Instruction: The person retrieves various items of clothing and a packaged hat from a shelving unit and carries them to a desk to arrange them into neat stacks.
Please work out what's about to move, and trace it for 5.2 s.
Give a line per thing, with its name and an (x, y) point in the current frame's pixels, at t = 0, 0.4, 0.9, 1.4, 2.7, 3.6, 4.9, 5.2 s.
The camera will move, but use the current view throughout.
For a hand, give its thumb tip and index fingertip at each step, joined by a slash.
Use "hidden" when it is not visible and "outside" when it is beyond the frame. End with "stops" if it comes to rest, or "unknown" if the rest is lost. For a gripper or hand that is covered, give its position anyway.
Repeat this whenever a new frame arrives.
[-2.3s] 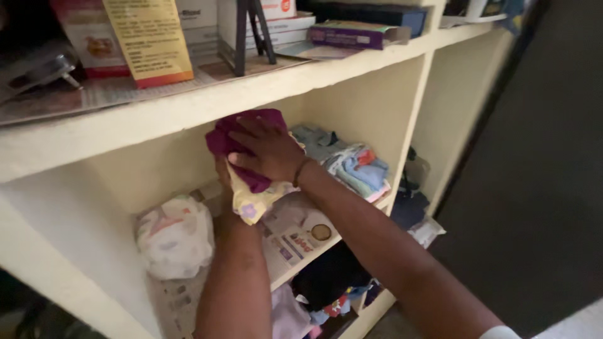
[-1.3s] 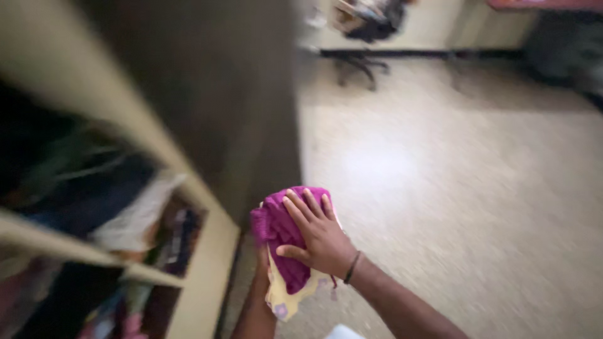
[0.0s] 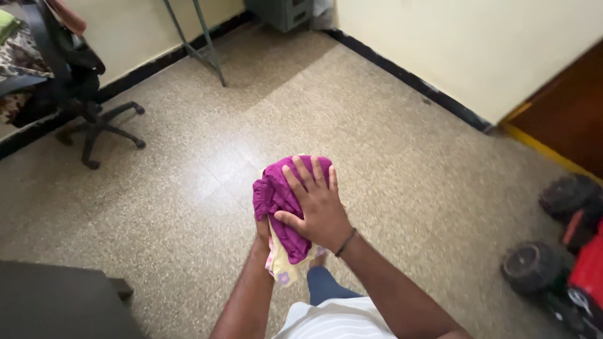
magenta purple garment: (290, 202) (266, 83) outside outside outside outside outside outside
yellow garment with purple flowers: (285, 264) (271, 141) (249, 41) outside outside outside outside outside
pink floral garment: (269, 259) (259, 136) (241, 37) outside outside outside hidden outside
left hand: (263, 192)/(289, 174) (241, 81)/(265, 67) outside outside outside outside outside outside
right hand: (275, 217)/(286, 168) (257, 93)/(260, 50) outside outside outside outside outside outside

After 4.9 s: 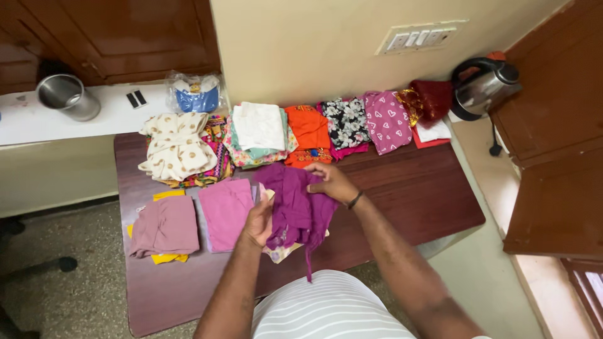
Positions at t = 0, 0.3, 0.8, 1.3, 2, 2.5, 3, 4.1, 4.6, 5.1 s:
magenta purple garment: (295, 205) (284, 200) (298, 186) (349, 161) (338, 165) (326, 174) (310, 164) (195, 207) (170, 224) (171, 224)
left hand: (265, 195)/(288, 191) (289, 209)/(286, 187) (335, 205)/(325, 176) (332, 191)/(324, 157) (349, 170)/(343, 170) (323, 158)/(317, 147) (313, 149)/(300, 137) (176, 203)/(174, 187) (182, 229)/(154, 215) (181, 226)/(154, 217)
right hand: (305, 191)/(300, 175) (289, 224)/(289, 185) (334, 199)/(320, 179) (382, 159)/(359, 148) (357, 149)/(329, 156) (348, 154)/(315, 162) (326, 166)/(303, 159) (175, 235)/(177, 194) (173, 257)/(155, 229) (211, 228)/(198, 213)

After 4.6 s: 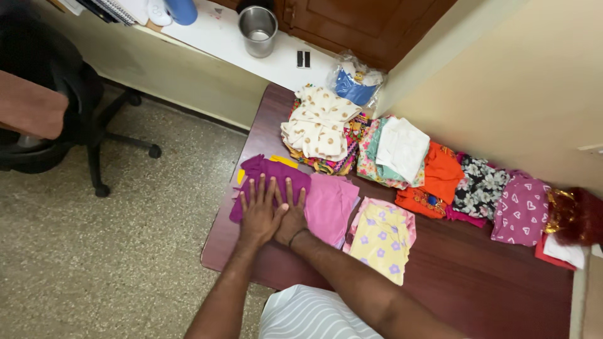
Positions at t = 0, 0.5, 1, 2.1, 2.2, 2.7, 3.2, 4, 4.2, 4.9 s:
magenta purple garment: (270, 186) (285, 190) stops
yellow garment with purple flowers: (382, 241) (382, 241) (382, 241) (418, 229) (419, 231) (462, 254) (556, 227) (535, 211) stops
pink floral garment: (386, 209) (386, 209) (386, 209) (386, 209) (386, 209) (386, 209) (386, 209) (386, 209) (386, 209) (417, 246)
left hand: (288, 204)/(272, 177) (287, 200)/(269, 178) (365, 266)/(369, 255) (366, 222)/(371, 228) (374, 219)/(386, 224) (446, 247)/(450, 229) (557, 203)/(568, 189) (478, 237)/(480, 225) (402, 243)/(396, 235) (392, 249)/(387, 238)
right hand: (263, 221)/(264, 188) (312, 219)/(310, 200) (371, 286)/(381, 249) (441, 232)/(421, 222) (458, 234)/(435, 223) (493, 276)/(478, 261) (546, 258)/(548, 252) (475, 244)/(468, 241) (416, 242)/(415, 234) (417, 251)/(416, 239)

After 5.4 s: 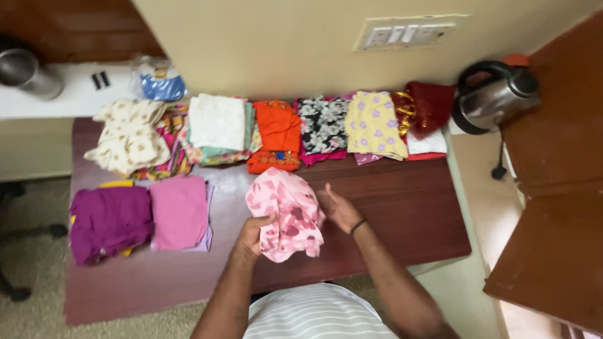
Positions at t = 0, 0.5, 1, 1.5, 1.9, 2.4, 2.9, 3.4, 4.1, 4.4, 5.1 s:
pink floral garment: (285, 213) (315, 187) (320, 122) (319, 119) (320, 128) (320, 128) hidden hidden hidden hidden hidden
left hand: (273, 216)/(283, 208) (307, 196)/(304, 171) (312, 137)/(308, 118) (320, 152)/(316, 131) (265, 237)/(250, 204) outside outside outside unknown
right hand: (328, 189)/(314, 192) (331, 192)/(336, 168) (337, 137)/(343, 119) (322, 149)/(323, 129) (267, 232)/(255, 201) outside outside outside unknown

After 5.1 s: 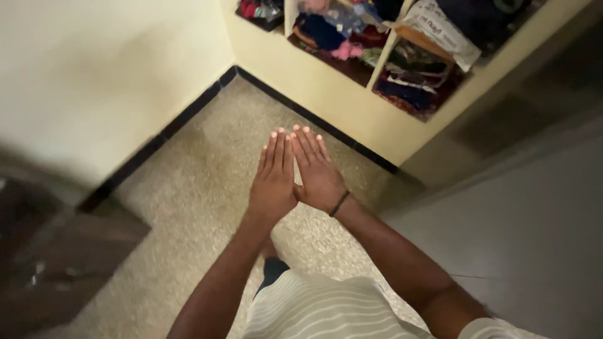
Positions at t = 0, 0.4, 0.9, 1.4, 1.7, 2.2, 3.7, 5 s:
left hand: (289, 180)/(286, 137) (276, 71)/(282, 28) outside outside outside outside outside outside
right hand: (292, 184)/(294, 135) (279, 79)/(289, 29) outside outside outside outside outside outside

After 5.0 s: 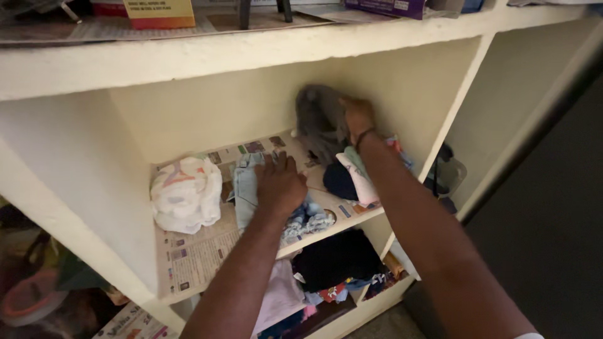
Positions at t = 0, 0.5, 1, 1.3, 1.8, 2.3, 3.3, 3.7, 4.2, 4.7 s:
light blue denim shorts: (275, 198) (275, 198) (275, 198) (275, 198) (275, 198) (275, 198) (375, 296) outside outside outside
gray folded garment: (322, 121) (321, 128) (318, 111) (331, 94) (282, 147) (286, 187) (365, 216) outside outside outside
left hand: (303, 176)/(290, 158) (300, 175)/(289, 161) (298, 176)/(288, 163) (295, 174)/(287, 163) (251, 122)/(258, 115) (271, 180)/(257, 165) (333, 239)/(308, 203) outside outside outside
right hand: (340, 100)/(338, 103) (301, 143)/(298, 129) (323, 122)/(335, 117) (332, 99)/(346, 97) (308, 132)/(301, 129) (285, 177)/(299, 170) (405, 233)/(389, 211) outside outside outside

